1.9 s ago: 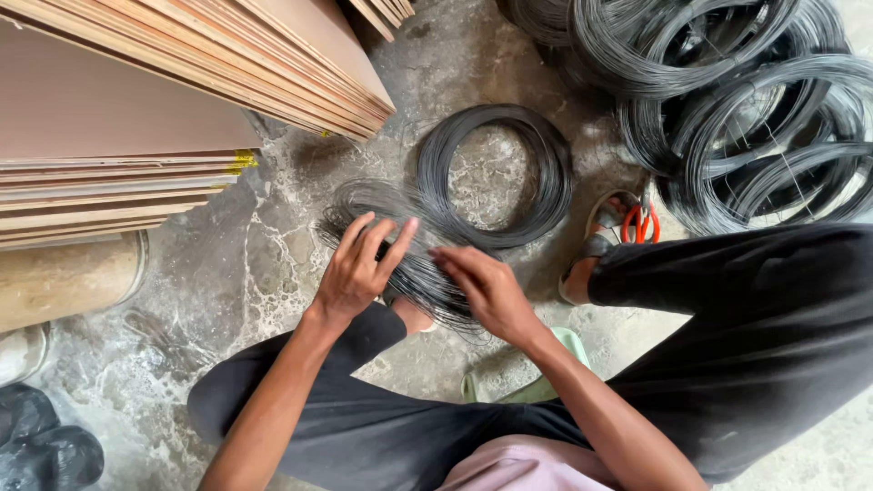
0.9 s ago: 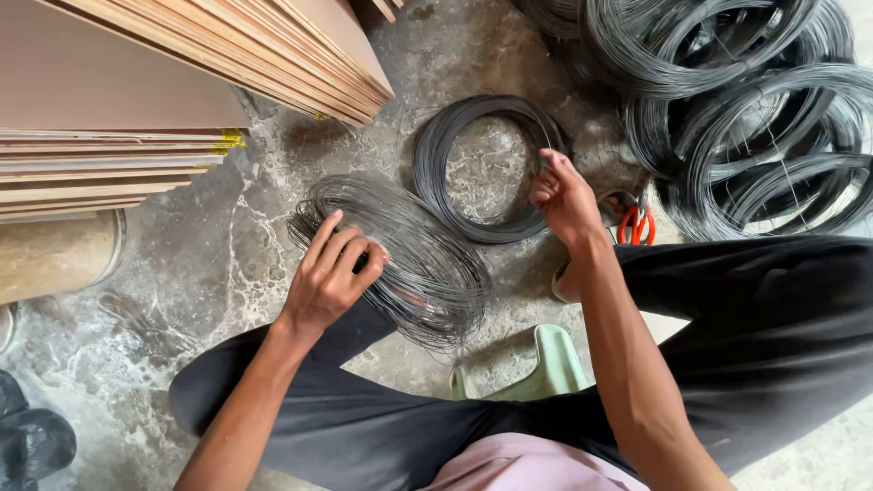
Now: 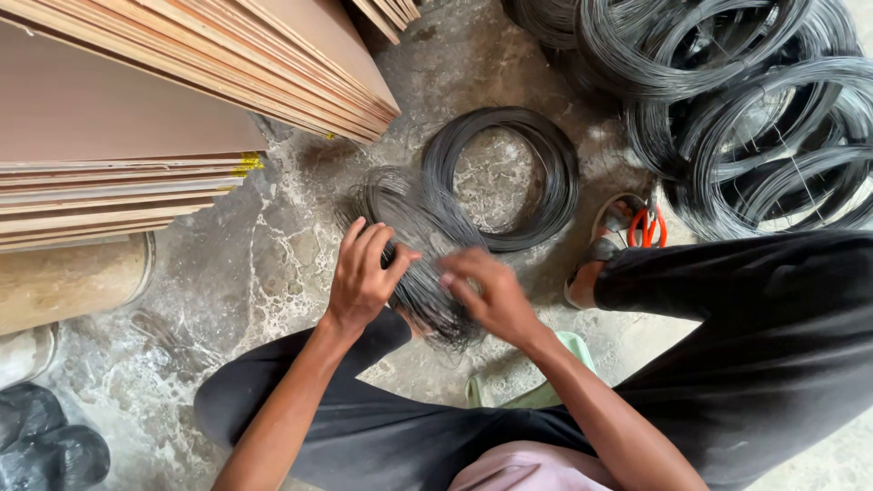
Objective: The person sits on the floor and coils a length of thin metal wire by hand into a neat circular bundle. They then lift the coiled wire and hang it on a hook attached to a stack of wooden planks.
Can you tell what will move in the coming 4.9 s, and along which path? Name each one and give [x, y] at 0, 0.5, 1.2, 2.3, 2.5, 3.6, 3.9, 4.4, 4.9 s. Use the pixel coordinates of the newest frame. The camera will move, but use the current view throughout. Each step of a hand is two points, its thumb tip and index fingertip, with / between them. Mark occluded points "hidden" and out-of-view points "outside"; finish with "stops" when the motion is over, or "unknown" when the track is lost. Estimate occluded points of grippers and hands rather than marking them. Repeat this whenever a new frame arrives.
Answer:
loose bundle of thin wire loops: [417, 256] [409, 272] [415, 270] [410, 272] [417, 267] [418, 266] [420, 261] [418, 276] [414, 276]
left hand: [417, 250]/[399, 246] [410, 267]/[382, 266] [406, 265]/[417, 248] [412, 271]/[396, 268] [411, 260]/[401, 260] [423, 268]/[423, 243] [425, 262]/[411, 250] [421, 275]/[405, 267] [410, 270]/[430, 253]
right hand: [442, 279]/[433, 265] [521, 153]/[516, 147] [437, 291]/[424, 267] [542, 158]/[535, 156] [481, 217]/[472, 213] [478, 216]/[469, 210] [440, 289]/[432, 282] [505, 181]/[506, 163] [462, 273]/[448, 255]

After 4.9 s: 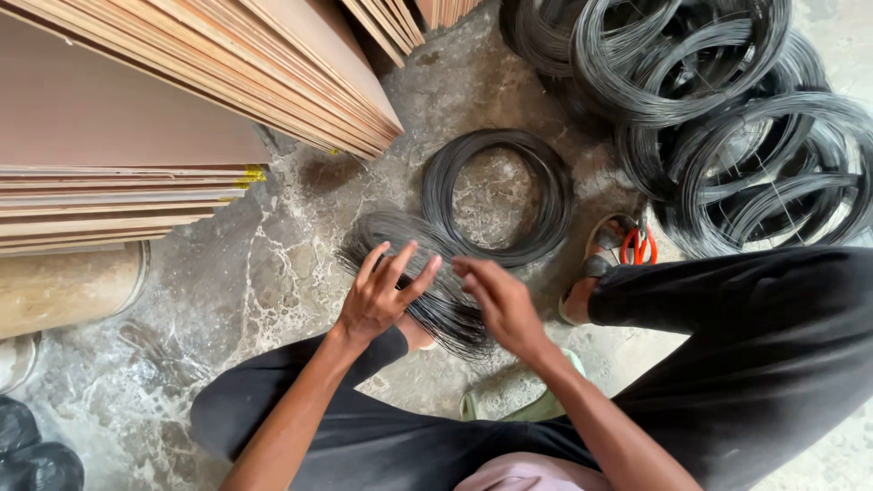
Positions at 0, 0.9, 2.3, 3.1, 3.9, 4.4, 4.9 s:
loose bundle of thin wire loops: [420, 281] [427, 265] [429, 263] [440, 273] [435, 273] [440, 278] [433, 271]
left hand: [416, 276]/[437, 260] [434, 265]/[420, 260] [434, 268]/[419, 264] [439, 273]/[422, 266] [434, 264]/[426, 258] [437, 272]/[427, 273] [426, 266]/[440, 258]
right hand: [466, 280]/[452, 263] [509, 163]/[503, 165] [548, 187]/[537, 178] [503, 210]/[532, 179] [466, 282]/[455, 273] [503, 209]/[505, 212] [474, 240]/[462, 231]

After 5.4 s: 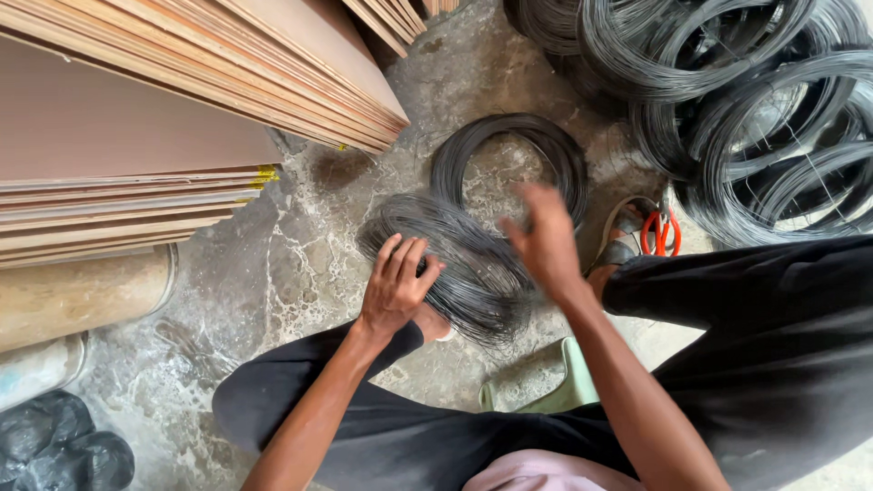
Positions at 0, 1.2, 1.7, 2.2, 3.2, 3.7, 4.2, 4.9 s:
left hand: [443, 264]/[429, 258] [432, 265]/[417, 261] [435, 274]/[422, 269] [432, 268]/[435, 256] [441, 276]/[422, 275] [421, 264]/[427, 253] [441, 271]/[420, 271] [427, 262]/[440, 241]
right hand: [498, 221]/[509, 188] [453, 269]/[445, 249] [502, 185]/[512, 172] [489, 222]/[487, 216] [501, 202]/[498, 192] [446, 277]/[432, 259] [516, 200]/[557, 154] [449, 283]/[435, 273]

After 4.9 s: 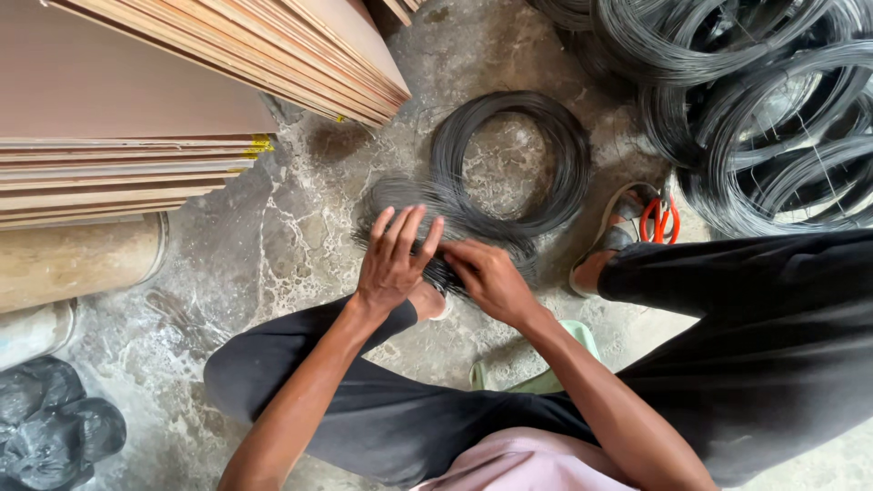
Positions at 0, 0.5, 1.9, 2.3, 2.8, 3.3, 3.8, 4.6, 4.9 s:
loose bundle of thin wire loops: [439, 237] [439, 252] [440, 260] [434, 242] [440, 254] [426, 249] [430, 249] [420, 249] [426, 254]
left hand: [425, 239]/[439, 218] [437, 257]/[431, 253] [435, 256]/[422, 252] [414, 238]/[432, 221] [435, 251]/[426, 245] [429, 244]/[435, 232] [434, 245]/[421, 242] [417, 249]/[428, 233] [414, 248]/[423, 240]
right hand: [447, 261]/[433, 251] [517, 193]/[558, 142] [520, 171]/[510, 165] [452, 262]/[437, 252] [501, 192]/[527, 160] [465, 241]/[455, 228] [464, 244]/[467, 241] [455, 253]/[445, 246] [446, 262]/[436, 256]

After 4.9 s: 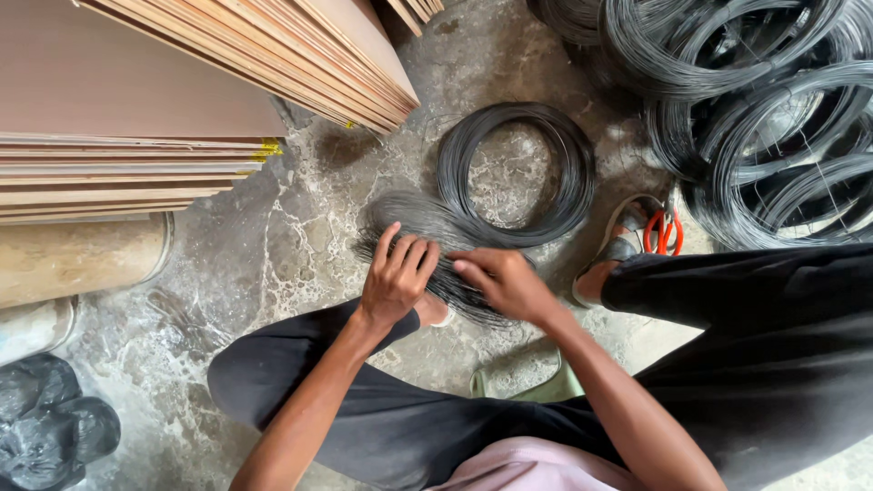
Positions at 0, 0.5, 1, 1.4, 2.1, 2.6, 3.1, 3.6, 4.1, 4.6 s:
left hand: [424, 251]/[434, 242] [430, 263]/[436, 258] [424, 257]/[443, 240] [440, 257]/[437, 254] [432, 246]/[439, 238] [432, 247]/[437, 244] [434, 261]/[439, 259] [438, 250]/[434, 242] [440, 266]/[436, 261] [430, 257]/[443, 250]
right hand: [456, 265]/[446, 259] [543, 164]/[553, 152] [480, 274]/[467, 265] [530, 200]/[557, 170] [470, 224]/[461, 213] [513, 183]/[541, 153] [498, 202]/[490, 196] [447, 276]/[433, 265] [524, 184]/[521, 180] [457, 265]/[445, 249]

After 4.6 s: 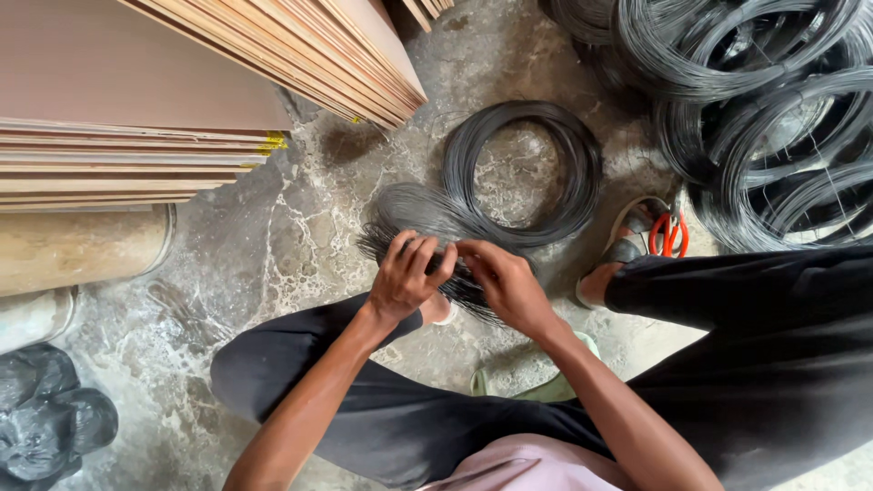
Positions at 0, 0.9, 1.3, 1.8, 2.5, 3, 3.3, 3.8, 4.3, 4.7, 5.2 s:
loose bundle of thin wire loops: [436, 250] [447, 257] [441, 249] [444, 245] [419, 252] [407, 253] [419, 252] [431, 225] [432, 248] [423, 239] [439, 244]
left hand: [439, 252]/[452, 245] [437, 258]/[440, 253] [442, 241]/[458, 225] [444, 236]/[445, 234] [408, 243]/[408, 252] [387, 249]/[387, 254] [410, 240]/[411, 246] [430, 224]/[431, 218] [433, 246]/[408, 244] [430, 243]/[415, 238] [434, 242]/[423, 240]
right hand: [466, 261]/[454, 243] [546, 174]/[548, 164] [487, 257]/[480, 251] [455, 328]/[459, 259] [530, 227]/[543, 238] [525, 225]/[563, 226] [546, 159]/[541, 149] [455, 267]/[439, 246] [550, 198]/[602, 179] [496, 210]/[488, 202] [514, 207]/[556, 157]

